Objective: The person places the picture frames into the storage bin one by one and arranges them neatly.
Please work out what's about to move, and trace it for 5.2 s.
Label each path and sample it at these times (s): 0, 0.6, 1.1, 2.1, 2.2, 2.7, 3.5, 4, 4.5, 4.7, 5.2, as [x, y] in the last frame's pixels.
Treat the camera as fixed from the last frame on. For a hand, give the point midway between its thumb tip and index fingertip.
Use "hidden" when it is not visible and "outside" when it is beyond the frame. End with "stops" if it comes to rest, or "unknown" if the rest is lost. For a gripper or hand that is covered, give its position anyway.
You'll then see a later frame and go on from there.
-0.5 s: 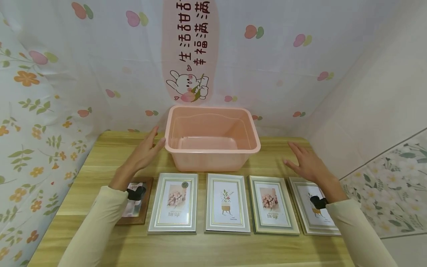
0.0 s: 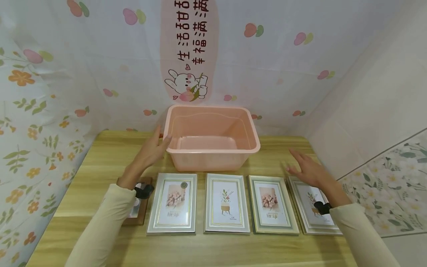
beige frame with potted plant picture: [316, 206] [316, 206] [316, 206] [316, 206] [315, 205] [317, 203] [319, 202] [320, 201] [322, 194] [320, 184] [317, 168]
right hand: [291, 159] [302, 172] [309, 182] [317, 184] [317, 184] [321, 181] [328, 175] [330, 174] [336, 167] [337, 159] [341, 145]

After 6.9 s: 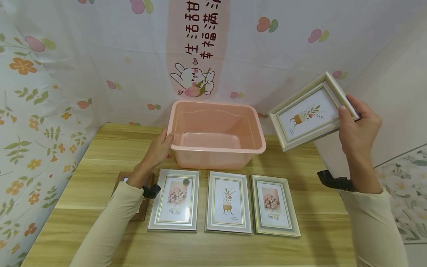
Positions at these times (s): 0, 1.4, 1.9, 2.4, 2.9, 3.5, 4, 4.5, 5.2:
beige frame with potted plant picture: [308, 115] [277, 103] [265, 106] [256, 114] [253, 118] [249, 123] [247, 126] [247, 129] [246, 130]
right hand: [348, 100] [312, 87] [294, 89] [281, 98] [275, 104] [269, 111] [261, 116] [259, 118] [256, 121]

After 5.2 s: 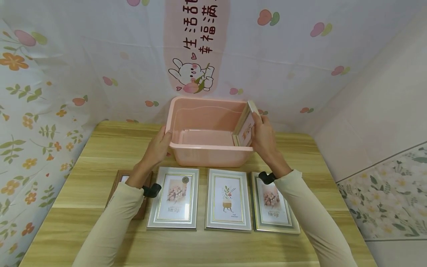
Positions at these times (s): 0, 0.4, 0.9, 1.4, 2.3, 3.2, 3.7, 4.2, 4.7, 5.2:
right hand: [256, 118] [257, 120] [255, 120] [259, 121] [275, 143] [275, 166] [274, 173] [278, 176] [277, 180] [281, 178]

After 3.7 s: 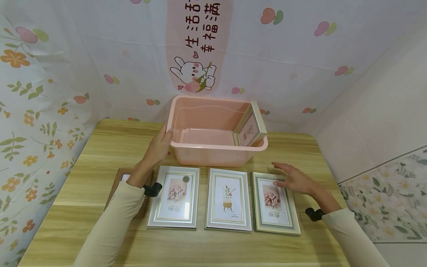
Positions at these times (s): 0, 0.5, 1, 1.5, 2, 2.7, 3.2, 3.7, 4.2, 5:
green-gold frame with pink flower picture: [275, 202] [275, 202] [275, 202] [276, 201] [279, 202] [281, 202] [280, 194] [285, 189] [285, 180] [281, 157]
right hand: [275, 173] [279, 177] [278, 180] [282, 178] [287, 175] [289, 174] [291, 167] [297, 161] [304, 154] [310, 133]

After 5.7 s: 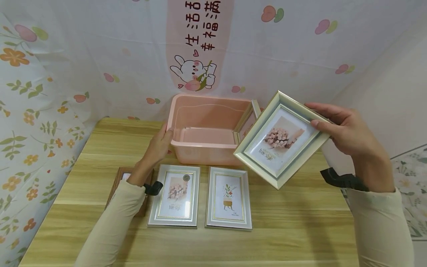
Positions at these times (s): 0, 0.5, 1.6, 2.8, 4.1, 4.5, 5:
green-gold frame with pink flower picture: [280, 139] [275, 123] [258, 102] [250, 114] [243, 123] stops
right hand: [312, 115] [311, 101] [291, 84] [273, 98] [257, 108] [255, 111] [254, 113]

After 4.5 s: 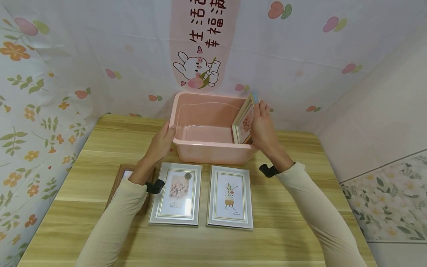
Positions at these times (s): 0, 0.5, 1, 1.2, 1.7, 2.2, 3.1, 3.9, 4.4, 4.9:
right hand: [259, 110] [257, 112] [253, 115] [254, 114] [255, 114] [260, 114] [269, 123] [269, 143] [262, 152] [251, 168]

